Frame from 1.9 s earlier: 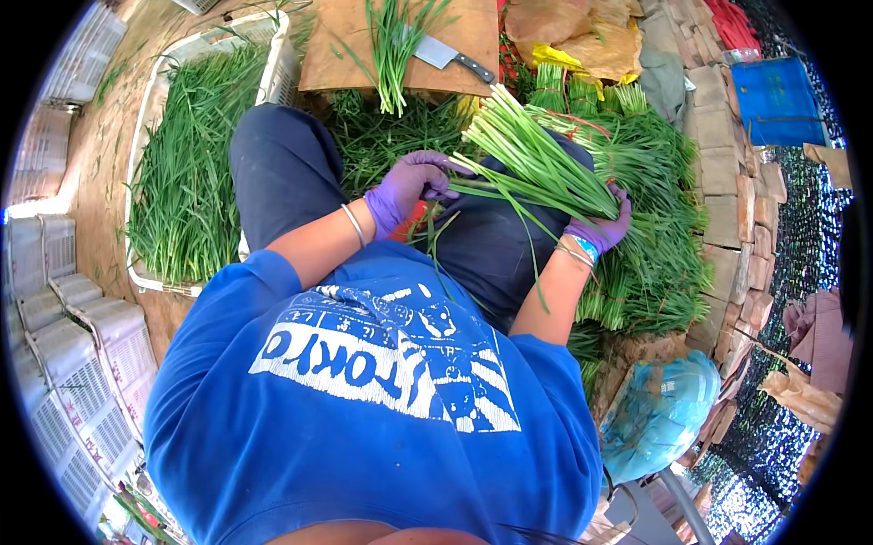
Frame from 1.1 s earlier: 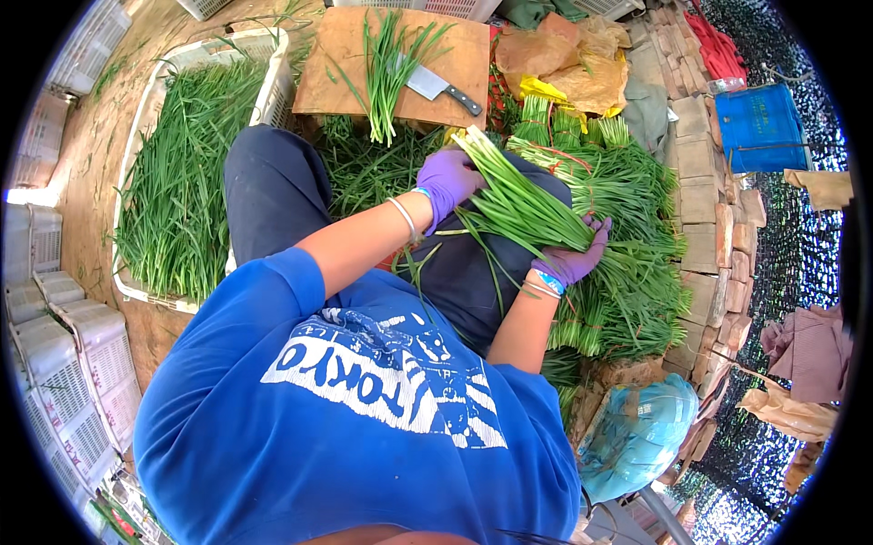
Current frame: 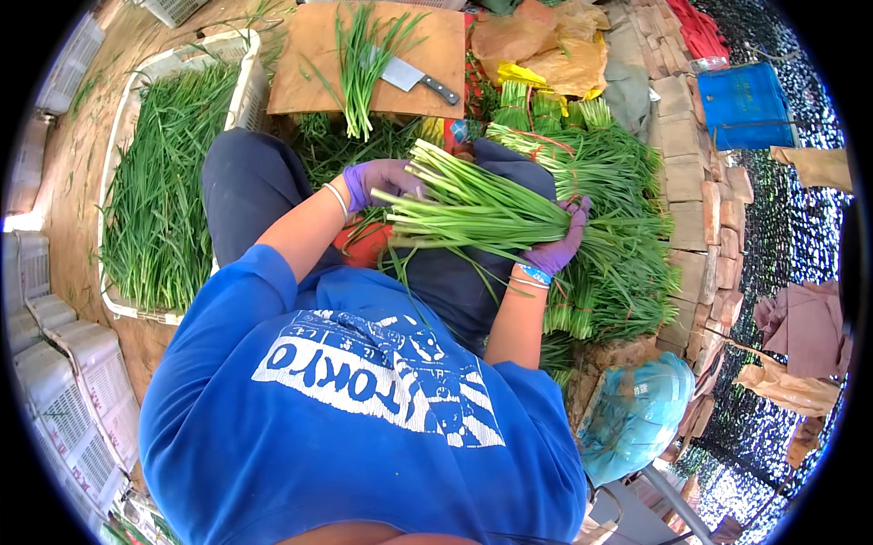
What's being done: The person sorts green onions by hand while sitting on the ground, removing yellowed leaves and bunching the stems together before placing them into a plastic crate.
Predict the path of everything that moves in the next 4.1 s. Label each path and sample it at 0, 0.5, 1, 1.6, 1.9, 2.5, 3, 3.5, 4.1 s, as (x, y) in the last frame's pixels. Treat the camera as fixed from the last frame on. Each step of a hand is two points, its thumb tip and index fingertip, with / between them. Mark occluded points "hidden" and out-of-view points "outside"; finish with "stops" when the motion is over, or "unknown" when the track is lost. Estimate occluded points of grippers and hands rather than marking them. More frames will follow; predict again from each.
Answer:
bunch of green onions: (502, 211) (499, 212) (506, 211) (499, 210) (504, 216) (496, 197) (510, 207) (587, 146) (440, 40)
left hand: (427, 185)/(442, 191) (385, 206)/(391, 211) (441, 204)/(465, 180) (410, 177)/(428, 169) (449, 204)/(459, 195) (439, 201)/(437, 196) (449, 210)/(453, 203) (354, 185)/(377, 147) (474, 57)/(446, 0)
right hand: (585, 214)/(587, 199) (580, 206)/(583, 187) (586, 209)/(588, 193) (583, 205)/(585, 187) (584, 210)/(586, 189) (568, 183)/(568, 167) (579, 194)/(580, 176) (673, 135)/(669, 114) outside

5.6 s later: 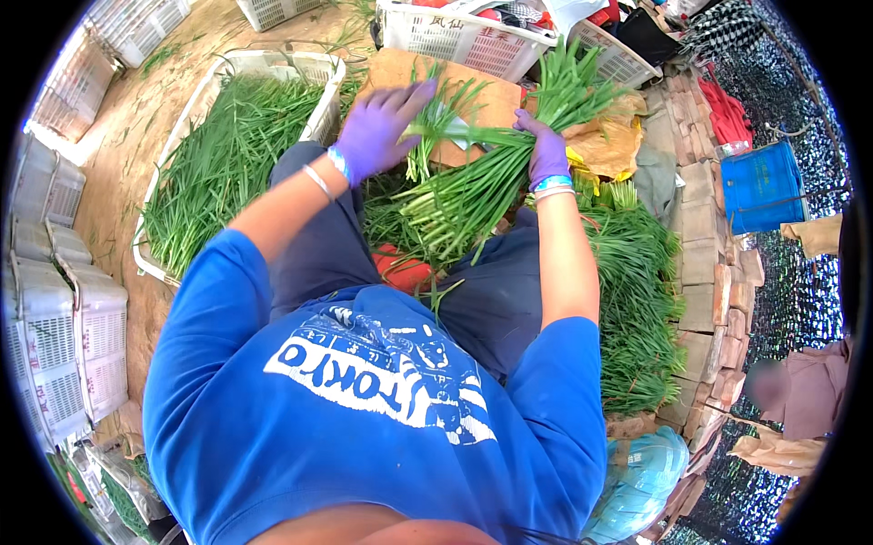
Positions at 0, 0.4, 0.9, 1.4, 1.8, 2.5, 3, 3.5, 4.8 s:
bunch of green onions: (498, 174) (506, 165) (503, 163) (521, 166) (537, 177) (535, 179) (517, 177) (571, 193) (546, 185)
left hand: (416, 135)/(436, 85) (446, 215)/(404, 173) (476, 172)/(465, 160) (401, 145)/(419, 144) (332, 142)/(347, 139) (445, 198)/(443, 164) (454, 207)/(458, 195) (415, 218)/(410, 200) (481, 198)/(473, 184)
right hand: (527, 116)/(522, 113) (547, 114)/(541, 117) (542, 117)/(541, 106) (582, 140)/(577, 130) (601, 161)/(599, 167) (609, 158)/(608, 143) (584, 151)/(585, 133) (643, 191)/(646, 173) (598, 212)/(607, 193)

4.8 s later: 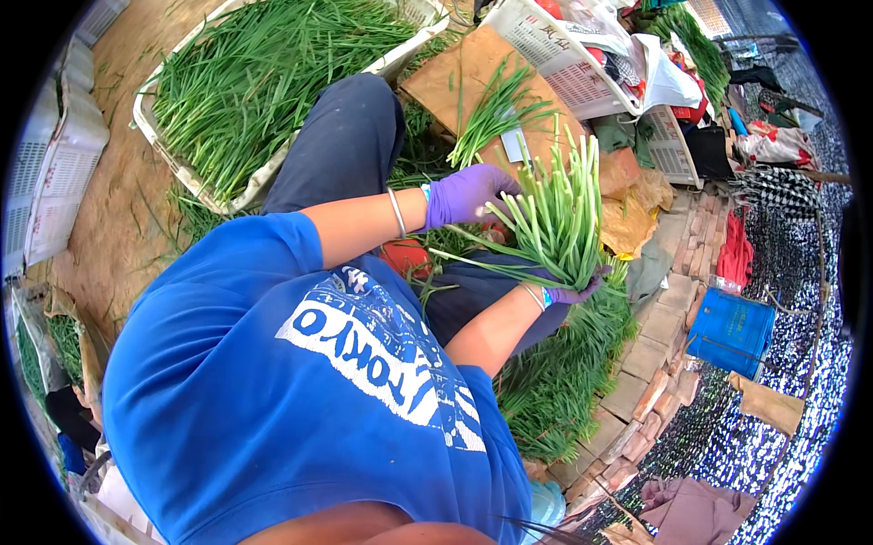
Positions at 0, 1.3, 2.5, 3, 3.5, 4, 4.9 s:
bunch of green onions: (566, 232) (534, 220) (529, 247) (521, 246) (511, 252) (523, 256) (540, 277)
left hand: (519, 222)/(515, 203) (439, 149)/(428, 146) (477, 212)/(495, 201) (443, 209)/(435, 226) (478, 216)/(483, 216) (461, 183)/(483, 158) (414, 190)/(438, 161)
right hand: (598, 280)/(614, 268) (582, 265)/(586, 248) (594, 285)/(609, 267) (592, 287)/(610, 268) (593, 291)/(612, 268) (602, 303)/(622, 287) (612, 314)/(609, 317)

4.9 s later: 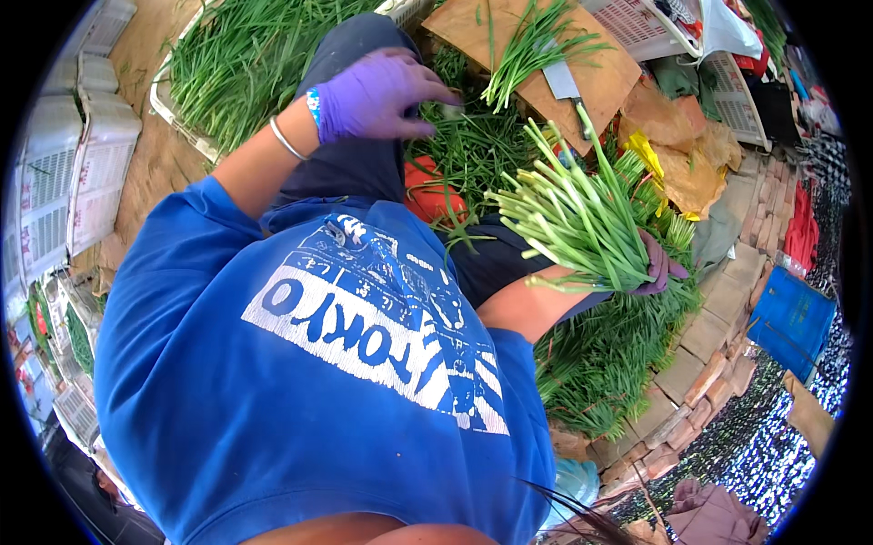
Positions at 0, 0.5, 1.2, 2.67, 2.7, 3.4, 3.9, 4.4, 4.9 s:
bunch of green onions: (593, 232) (593, 241) (580, 272) (608, 278) (609, 279) (621, 211) outside (485, 52) (510, 60)
left hand: (432, 130)/(458, 96) (492, 182)/(488, 178) (498, 259)/(496, 245) (459, 151)/(469, 144) (476, 152)/(489, 144) (443, 141)/(485, 139) (590, 71)/(587, 14) (510, 40)/(521, 30) (530, 77)/(531, 58)
right hand: (672, 283)/(669, 286) (670, 287)/(675, 285) (669, 317)/(688, 306) (659, 327)/(685, 315) (659, 328)/(684, 316) (662, 283)/(678, 270) outside (441, 158)/(464, 128) (433, 151)/(425, 147)

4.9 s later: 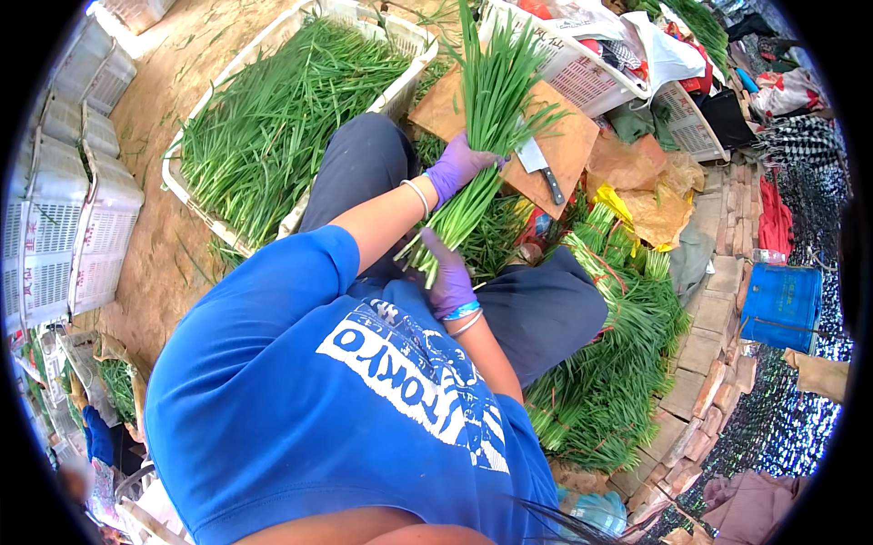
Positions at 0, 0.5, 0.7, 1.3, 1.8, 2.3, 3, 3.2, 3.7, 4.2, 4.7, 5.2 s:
bunch of green onions: (486, 147) (481, 154) (477, 149) (469, 150) (441, 149) (429, 154) (428, 159) (417, 160) (382, 184) (387, 198) (390, 201) (537, 100)
left hand: (504, 159)/(502, 141) (413, 81)/(450, 75) (376, 71)/(427, 57) (334, 52)/(392, 16) (373, 25)/(385, 20) (343, 22)/(364, 18) (368, 57)/(375, 70) (354, 42)/(367, 50) (183, 30)/(206, 22) (166, 57)/(212, 19) (354, 74)/(368, 51) (151, 145)/(162, 131)
right hand: (429, 235)/(422, 232) (468, 234)/(492, 219) (476, 228)/(503, 215) (476, 232)/(500, 212) (469, 229)/(491, 210) (462, 230)/(484, 207) (461, 232)/(483, 206) (451, 229)/(472, 202) (452, 236)/(469, 198) (453, 237)/(467, 202) (447, 239)/(461, 205) (493, 155)/(500, 147)

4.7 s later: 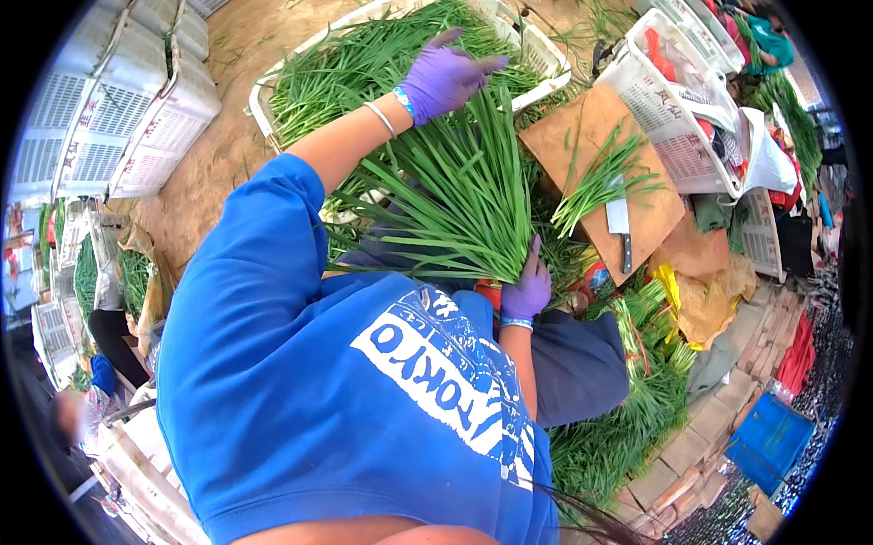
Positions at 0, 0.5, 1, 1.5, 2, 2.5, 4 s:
bunch of green onions: (471, 204) (638, 156) (604, 190) stops
left hand: (484, 73)/(506, 56) (247, 69)/(264, 58) (391, 219)/(403, 215) (370, 212)/(383, 210) (334, 156)/(313, 127) (332, 154)/(304, 104) (328, 166)/(306, 120)
right hand: (514, 263)/(540, 237) (581, 195)/(589, 189) (579, 230)/(606, 236) (553, 144)/(586, 142) (523, 250)/(523, 239) (529, 254)/(531, 240) (512, 278)/(514, 264)

